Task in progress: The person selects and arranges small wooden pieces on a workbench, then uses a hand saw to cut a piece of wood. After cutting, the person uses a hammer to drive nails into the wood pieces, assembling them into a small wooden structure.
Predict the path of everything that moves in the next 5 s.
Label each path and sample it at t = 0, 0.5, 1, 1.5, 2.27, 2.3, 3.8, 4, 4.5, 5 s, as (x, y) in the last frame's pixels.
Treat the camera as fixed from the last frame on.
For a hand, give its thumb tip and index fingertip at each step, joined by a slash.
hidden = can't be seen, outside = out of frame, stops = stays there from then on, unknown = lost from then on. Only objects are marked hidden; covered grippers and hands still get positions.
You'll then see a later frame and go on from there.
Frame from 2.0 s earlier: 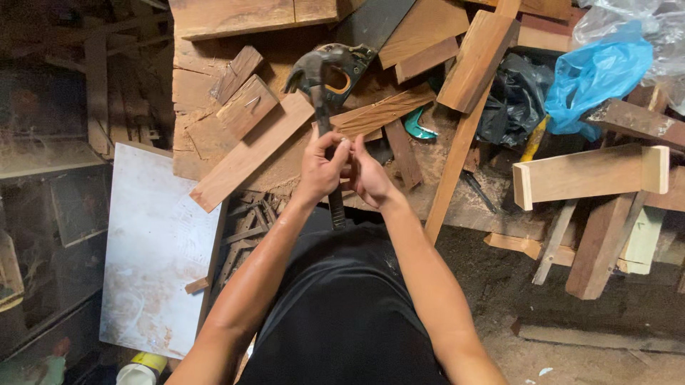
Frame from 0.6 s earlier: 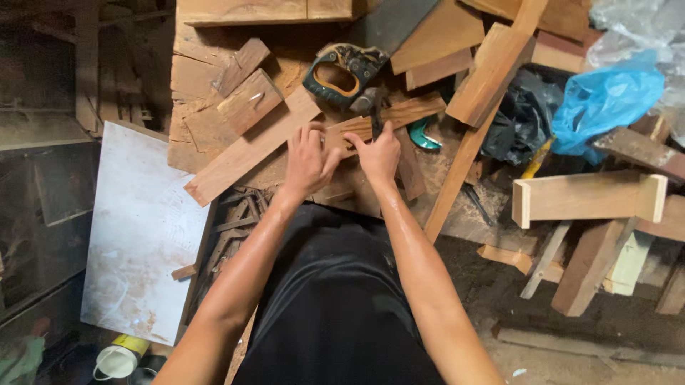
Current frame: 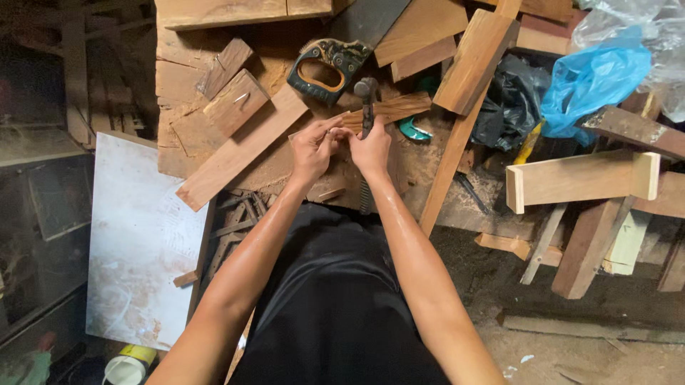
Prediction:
claw hammer with black handle: (367, 139) (383, 135) (380, 128) (380, 129) (380, 126) (380, 125) (393, 176) (388, 174) stops
left hand: (336, 129)/(341, 118) (342, 138)/(347, 127) (344, 133)/(344, 129) (342, 127)/(346, 119) (345, 137)/(351, 129) (345, 137)/(351, 129) (346, 133)/(342, 138) (346, 136)/(343, 139) (356, 141)/(350, 135) (351, 145)/(347, 123)
right hand: (349, 131)/(368, 124) (355, 125)/(383, 117) (355, 130)/(379, 123) (357, 128)/(379, 123) (357, 127)/(380, 116) (357, 127)/(380, 114) (374, 166)/(378, 153) (371, 165)/(376, 154) (379, 163)/(383, 152) (377, 165)/(383, 153)

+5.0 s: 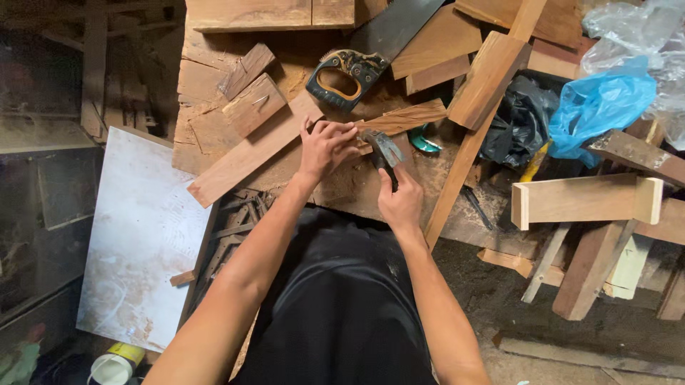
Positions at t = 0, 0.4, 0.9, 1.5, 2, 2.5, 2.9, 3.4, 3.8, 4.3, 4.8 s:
claw hammer with black handle: (396, 174) (394, 179) (398, 188) (399, 181) (403, 186) (395, 171) (397, 168) (399, 169) (400, 170) (398, 180) (400, 165)
right hand: (382, 168)/(389, 158) (378, 170)/(384, 158) (383, 171)/(388, 150) (378, 163)/(384, 143) (382, 166)/(386, 140) (385, 171)/(386, 142) (377, 159)/(383, 141) (383, 160)/(393, 136) (387, 159)/(398, 140) (379, 164)/(386, 142) (387, 160)/(397, 144)

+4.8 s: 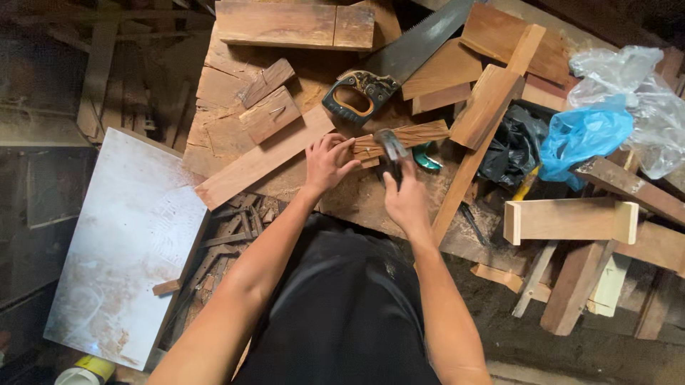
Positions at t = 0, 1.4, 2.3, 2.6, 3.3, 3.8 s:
claw hammer with black handle: (400, 180) (404, 170) (383, 175) (393, 172) (392, 170) (401, 174)
left hand: (358, 165)/(351, 141) (354, 150)/(344, 139) stops
right hand: (389, 174)/(397, 160) (393, 168)/(398, 155) (375, 168)/(382, 162) (383, 165)/(390, 147) (383, 172)/(388, 163) (387, 173)/(386, 171)

